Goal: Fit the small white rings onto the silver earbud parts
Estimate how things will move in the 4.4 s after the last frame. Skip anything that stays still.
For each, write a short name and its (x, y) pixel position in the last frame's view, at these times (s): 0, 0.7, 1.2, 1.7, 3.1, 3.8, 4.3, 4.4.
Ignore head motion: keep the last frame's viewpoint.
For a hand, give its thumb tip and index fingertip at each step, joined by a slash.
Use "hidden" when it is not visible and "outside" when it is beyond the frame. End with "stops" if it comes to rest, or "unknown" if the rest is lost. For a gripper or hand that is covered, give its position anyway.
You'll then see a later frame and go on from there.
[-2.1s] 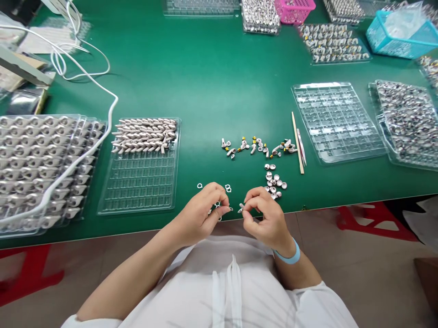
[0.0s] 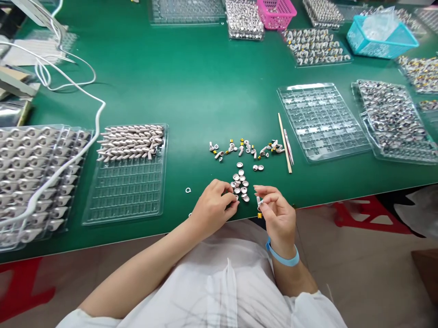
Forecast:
silver earbud part with yellow tab: (259, 206) (231, 213) (226, 218) (228, 210) (228, 210) (229, 210) (232, 201) (232, 201)
round silver cap: (236, 198) (228, 197) (226, 213) (227, 209) (224, 203) (225, 207) (227, 203) (226, 204)
left hand: (236, 199)/(236, 202) (226, 204)/(230, 194) (223, 212)/(232, 209) (227, 212)/(230, 210) (226, 207)/(228, 202) (227, 209)/(225, 207) (227, 205)/(228, 202) (227, 206)/(228, 203)
right hand: (262, 203)/(263, 207) (238, 220)/(234, 223) (235, 221)/(231, 224) (236, 211)/(236, 213) (229, 219)/(229, 206) (235, 213)/(230, 210) (236, 205)/(233, 203) (235, 206)/(232, 204)

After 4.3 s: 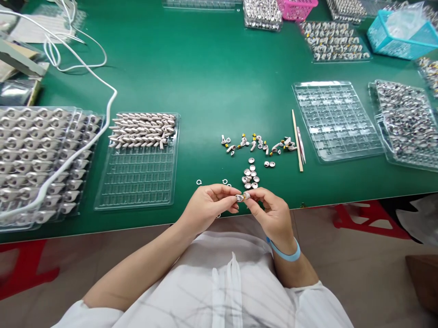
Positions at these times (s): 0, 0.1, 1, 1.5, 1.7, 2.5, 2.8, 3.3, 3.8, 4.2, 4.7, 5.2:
silver earbud part with yellow tab: (245, 196) (245, 196) (243, 203) (246, 201) (245, 204) (243, 202) (242, 201) (241, 202) (242, 200) (242, 207) (239, 199) (240, 197)
round silver cap: (240, 198) (239, 198) (241, 203) (242, 205) (243, 210) (238, 200) (238, 199) (239, 198) hidden hidden hidden hidden
left hand: (241, 199)/(241, 196) (240, 200)/(240, 197) (240, 203)/(238, 202) (241, 207)/(240, 207) (244, 208)/(242, 210) (239, 204)/(238, 201) (237, 202)/(240, 198) (239, 200)/(242, 197) (240, 203)/(244, 197) (241, 208)/(249, 205) (240, 200)/(243, 199) (237, 202)/(244, 197)
right hand: (248, 200)/(245, 198) (248, 201)/(244, 198) (245, 206)/(242, 203) (250, 201)/(244, 201) (248, 203)/(243, 202) (248, 208)/(247, 200) (248, 205)/(244, 203) (247, 207)/(243, 205) (248, 203)/(246, 205) (246, 204)/(251, 208) (247, 201)/(243, 202) (246, 199)/(243, 203)

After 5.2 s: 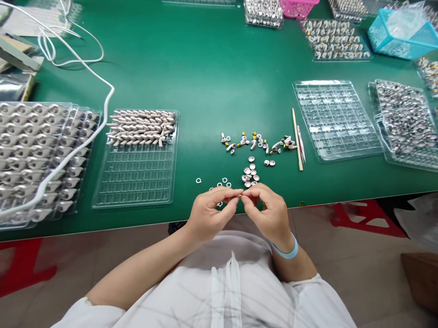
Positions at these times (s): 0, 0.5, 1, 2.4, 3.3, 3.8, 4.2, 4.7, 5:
round silver cap: hidden hidden hidden (243, 195) (239, 199) stops
left hand: (237, 200)/(244, 196) (233, 199)/(241, 197) (235, 197)/(239, 195) (241, 199)/(246, 196) (238, 199)/(242, 201) (239, 203)/(239, 203) (238, 202)/(240, 203) (238, 199)/(234, 206) (240, 199)/(235, 207)
right hand: (246, 197)/(243, 202) (242, 198)/(243, 204) (240, 195)/(242, 202) (245, 198)/(243, 192) (244, 202)/(239, 198) (245, 205)/(234, 197) (245, 204)/(235, 197) (243, 207)/(235, 196) (241, 206)/(235, 197)

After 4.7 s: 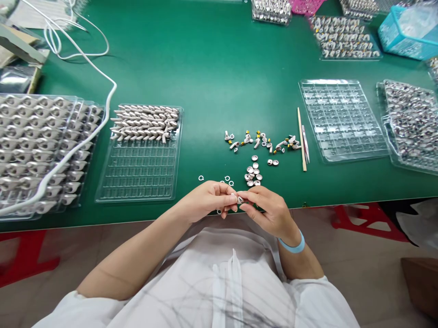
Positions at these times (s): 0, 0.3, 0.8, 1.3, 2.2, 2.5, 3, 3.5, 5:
left hand: (241, 198)/(236, 205) (243, 198)/(237, 206) (241, 198)/(236, 207) (246, 201)/(242, 200) (238, 200)/(246, 197) (237, 201)/(248, 199) (234, 201)/(247, 201) (234, 201)/(245, 201) (231, 203)/(246, 202)
right hand: (245, 206)/(237, 194) (243, 205)/(238, 196) (243, 206)/(237, 197) (245, 206)/(244, 203) (249, 203)/(245, 194) (248, 203)/(243, 195) (247, 206)/(244, 198) (248, 204)/(244, 197) (246, 205)/(239, 196)

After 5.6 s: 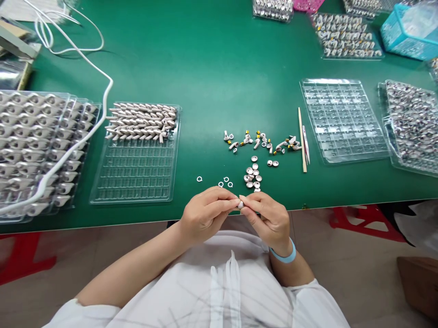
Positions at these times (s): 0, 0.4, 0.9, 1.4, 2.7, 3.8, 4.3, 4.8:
silver earbud part with yellow tab: (240, 205) (242, 207) (240, 207) (239, 203) (237, 202) (238, 203) (238, 203) (237, 196)
round silver cap: (240, 205) (242, 207) (240, 207) (239, 203) (237, 202) (238, 203) (237, 200) (237, 196)
right hand: (246, 210)/(241, 198) (246, 212)/(244, 200) (246, 211)/(240, 200) (244, 211)/(236, 199) (240, 207)/(231, 194) (241, 211)/(234, 195) (240, 210)/(232, 194) (239, 204)/(232, 189)

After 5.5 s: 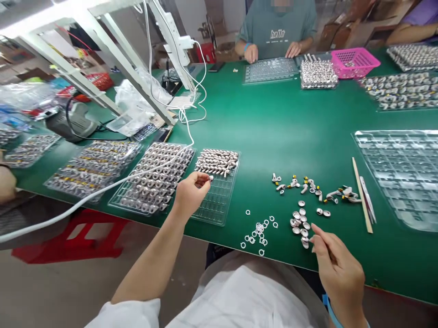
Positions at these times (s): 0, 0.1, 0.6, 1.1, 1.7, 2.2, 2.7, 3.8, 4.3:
silver earbud part with yellow tab: (276, 178) (276, 178) (276, 178) (276, 178) (273, 182) (296, 241) (293, 243) (289, 246) (289, 249)
left hand: (209, 182)/(209, 179) (213, 180)/(215, 178) (229, 173)/(229, 176) (246, 175)/(243, 174) (270, 182)/(271, 183) (286, 247)/(295, 246) (283, 246)/(287, 245) (284, 245)/(285, 247) (279, 247)/(281, 255)
right hand: (315, 241)/(312, 226) (315, 239)/(313, 226) (314, 242)/(309, 229) (312, 242)/(306, 229) (313, 243)/(306, 230) (291, 260)/(289, 245) (293, 249)/(289, 240) (293, 249)/(291, 252) (293, 254)/(293, 258)

